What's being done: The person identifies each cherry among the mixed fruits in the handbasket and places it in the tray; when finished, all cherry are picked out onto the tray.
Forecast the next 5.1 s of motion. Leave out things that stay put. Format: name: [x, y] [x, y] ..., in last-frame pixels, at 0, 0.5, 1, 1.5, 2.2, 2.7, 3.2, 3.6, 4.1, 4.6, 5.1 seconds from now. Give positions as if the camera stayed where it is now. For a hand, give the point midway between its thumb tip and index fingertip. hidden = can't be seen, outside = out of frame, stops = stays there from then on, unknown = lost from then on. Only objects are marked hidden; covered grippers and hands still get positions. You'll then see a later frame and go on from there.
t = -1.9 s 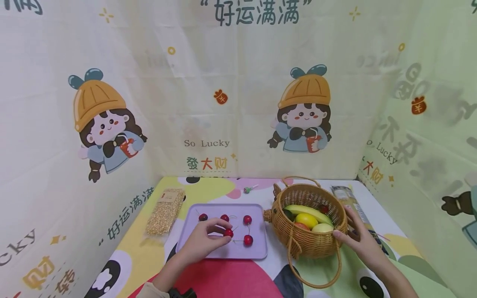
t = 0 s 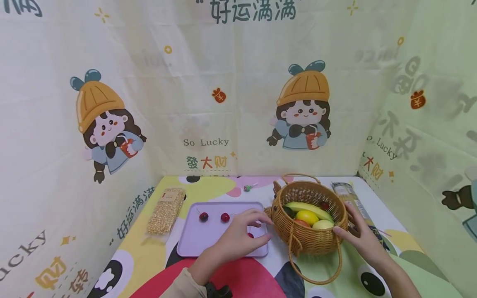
bright red cherry: [325, 206] [325, 206] [325, 206] [325, 206] hidden hidden hidden hidden [314, 203] [301, 216] [275, 220]
left hand: [273, 234] [312, 216] [323, 208] [329, 205] [334, 209] [328, 214] [326, 211] [324, 208] [319, 207] [307, 217] [278, 220]

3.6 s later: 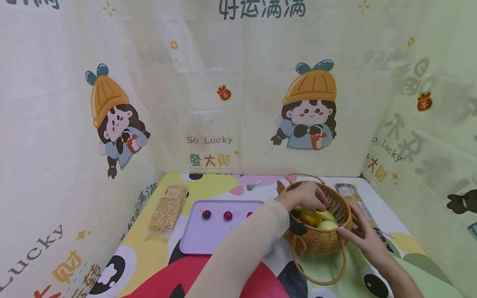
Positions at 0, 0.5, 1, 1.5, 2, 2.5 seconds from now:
bright red cherry: hidden [319, 204] [307, 217] [282, 220] [225, 223] [207, 231]
left hand: [329, 209] [325, 208] [313, 218] [285, 220] [228, 224] [210, 232]

